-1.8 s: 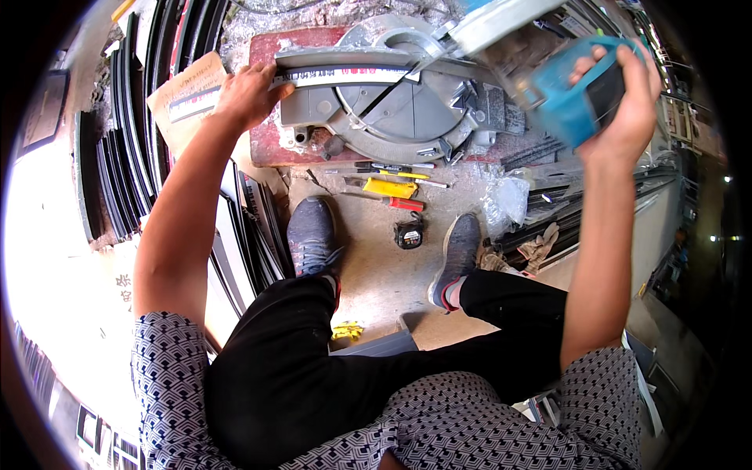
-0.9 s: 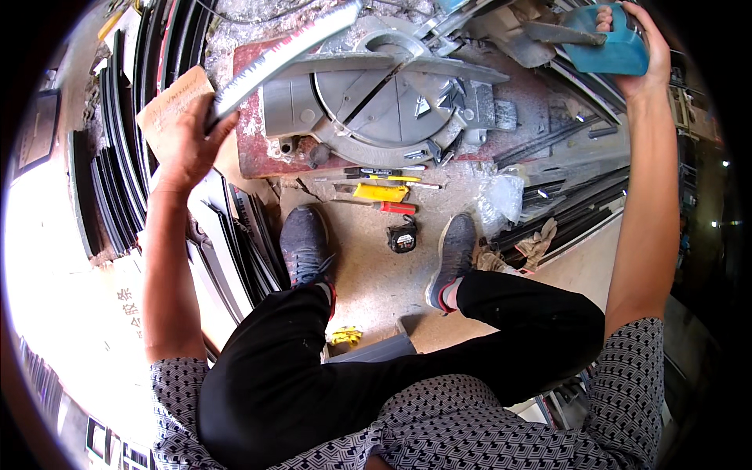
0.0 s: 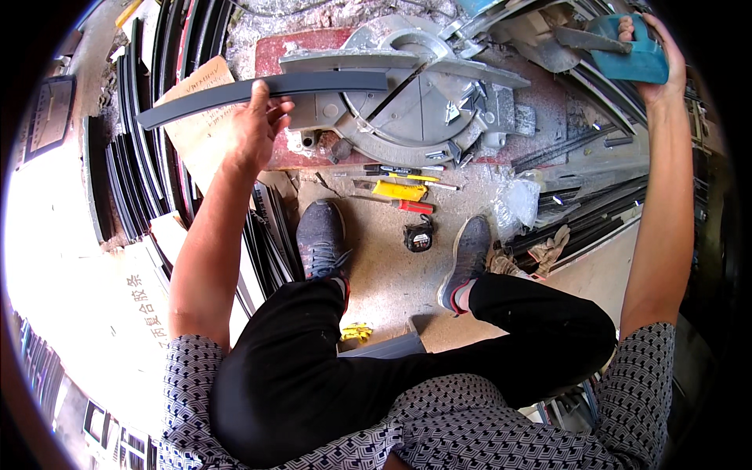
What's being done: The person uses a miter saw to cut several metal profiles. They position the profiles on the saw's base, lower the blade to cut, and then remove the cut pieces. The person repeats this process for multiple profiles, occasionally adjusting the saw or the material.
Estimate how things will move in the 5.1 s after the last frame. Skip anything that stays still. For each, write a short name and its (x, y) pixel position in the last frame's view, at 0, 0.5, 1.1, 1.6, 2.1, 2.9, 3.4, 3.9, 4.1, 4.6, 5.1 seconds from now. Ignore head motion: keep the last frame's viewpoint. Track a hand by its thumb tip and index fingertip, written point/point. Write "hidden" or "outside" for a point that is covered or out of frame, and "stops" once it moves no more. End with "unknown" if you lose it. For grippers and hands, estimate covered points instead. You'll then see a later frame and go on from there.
dark gray metal profile: (261, 88) (290, 82) stops
miter saw head with teal handle: (578, 42) (579, 42) (580, 42) (579, 41) (576, 40) (582, 48) (582, 58) (573, 59) (551, 68) (519, 86) (489, 100)
left hand: (261, 83)/(276, 93) (296, 84)/(311, 94) (267, 95)/(248, 68) (277, 98)/(266, 75) (283, 95)/(277, 71) stops

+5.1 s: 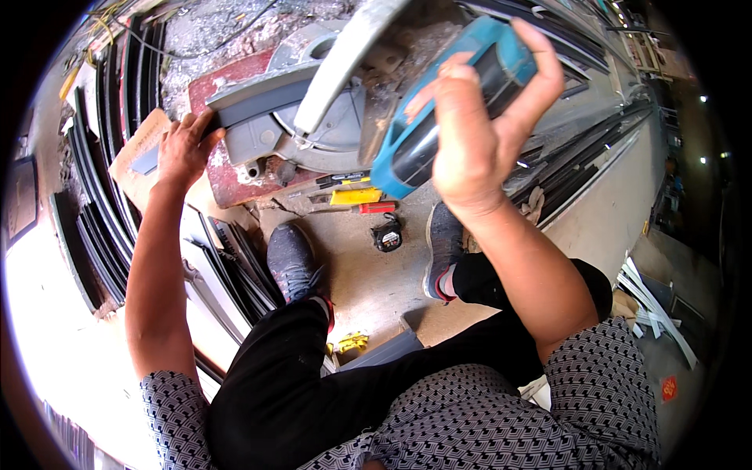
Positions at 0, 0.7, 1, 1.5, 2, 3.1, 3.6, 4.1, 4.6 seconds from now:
dark gray metal profile: (229, 114) (227, 114) (227, 116) (229, 115) (227, 115) (227, 115) (228, 114) (219, 118) (222, 143)
miter saw head with teal handle: (397, 88) (386, 94) (381, 98) (381, 99) (376, 102) (370, 107) (365, 101) (435, 49) (490, 12)
left hand: (224, 132)/(212, 111) (220, 132)/(208, 112) (220, 133)/(208, 112) (219, 132)/(208, 113) (219, 132)/(208, 112) (220, 132)/(208, 112) (220, 132)/(209, 112) (213, 134)/(205, 111) (212, 166)/(198, 148)
right hand: (456, 74)/(511, 29) (394, 131)/(463, 75) (384, 139)/(451, 86) (379, 141)/(442, 94) (374, 149)/(433, 101) (363, 160)/(417, 117) (357, 169)/(406, 128) (472, 35)/outside outside

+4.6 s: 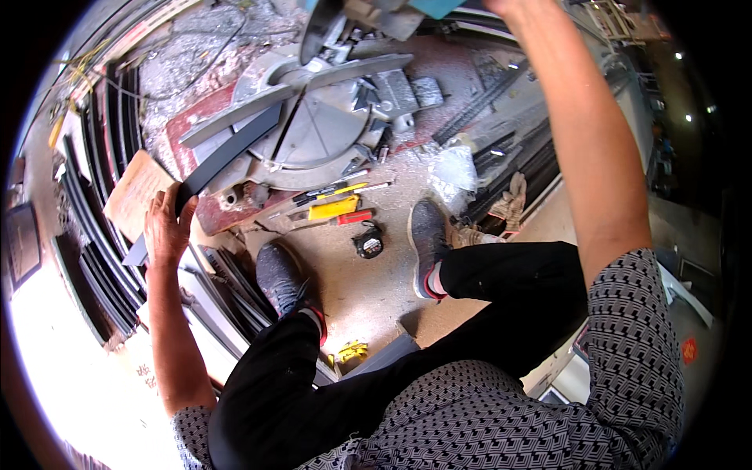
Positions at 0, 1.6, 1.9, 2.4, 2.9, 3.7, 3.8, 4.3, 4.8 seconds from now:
dark gray metal profile: (197, 179) (213, 316) (208, 308) stops
miter saw head with teal handle: (382, 12) outside outside outside (406, 25) stops
bunch of small metal offcuts: hidden hidden hidden hidden (384, 138) (372, 148) stops
left hand: (192, 201)/(178, 187) (252, 339)/(242, 348) (238, 332)/(231, 337) (162, 388)/(172, 380) (371, 422)/(331, 399) (360, 382)/(334, 351) stops
right hand: outside outside outside outside (434, 94)/(438, 96) (357, 163)/(382, 126) (357, 162)/(381, 125) (365, 157)/(381, 126) (371, 153)/(375, 129)

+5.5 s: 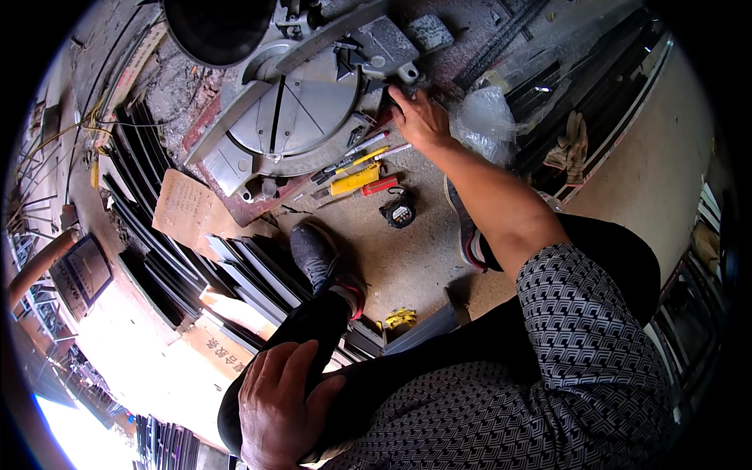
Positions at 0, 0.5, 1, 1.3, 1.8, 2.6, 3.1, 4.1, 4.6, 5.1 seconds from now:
bunch of small metal offcuts: (396, 102) (405, 109) (405, 106) (407, 105) (410, 104) (420, 111) (419, 113) (418, 117) (416, 115) (426, 113)
right hand: (395, 112)/(391, 88) (402, 118)/(401, 95) (401, 113)/(402, 91) (396, 114)/(402, 93) (401, 111)/(408, 90) (414, 114)/(426, 98) (383, 118)/(389, 94) (421, 131)/(435, 127) (401, 125)/(428, 104) (414, 125)/(427, 111)

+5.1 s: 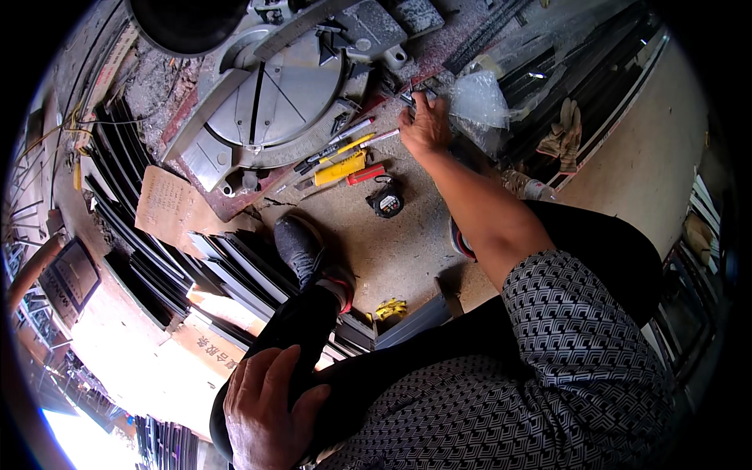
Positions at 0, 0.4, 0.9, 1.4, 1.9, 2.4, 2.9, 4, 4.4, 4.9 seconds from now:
bunch of small metal offcuts: (414, 99) (409, 98) (412, 101) (419, 106) (425, 113) (426, 114) (439, 106) hidden hidden hidden
right hand: (401, 111)/(415, 96) (397, 101)/(417, 87) (402, 107)/(417, 95) (413, 115)/(418, 99) (420, 129)/(411, 104) (422, 123)/(416, 108) (427, 113)/(426, 106) unknown

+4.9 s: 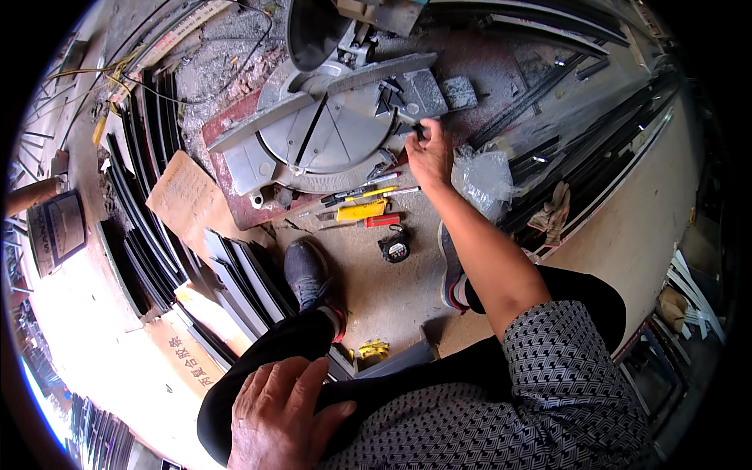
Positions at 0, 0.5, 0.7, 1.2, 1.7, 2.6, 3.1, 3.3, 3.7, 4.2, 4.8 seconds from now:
bunch of small metal offcuts: (385, 161) (385, 161) (385, 161) (382, 162) (383, 164) (385, 165) (392, 160) (394, 158) (436, 145) outside hidden
right hand: (411, 135)/(422, 122) (399, 138)/(407, 121) (389, 149)/(406, 122) (369, 172)/(404, 125) (367, 170)/(397, 137) (371, 169)/(390, 152) (375, 169)/(390, 154) (377, 165)/(390, 152) (428, 145)/(444, 136) outside (380, 115)/(406, 75)

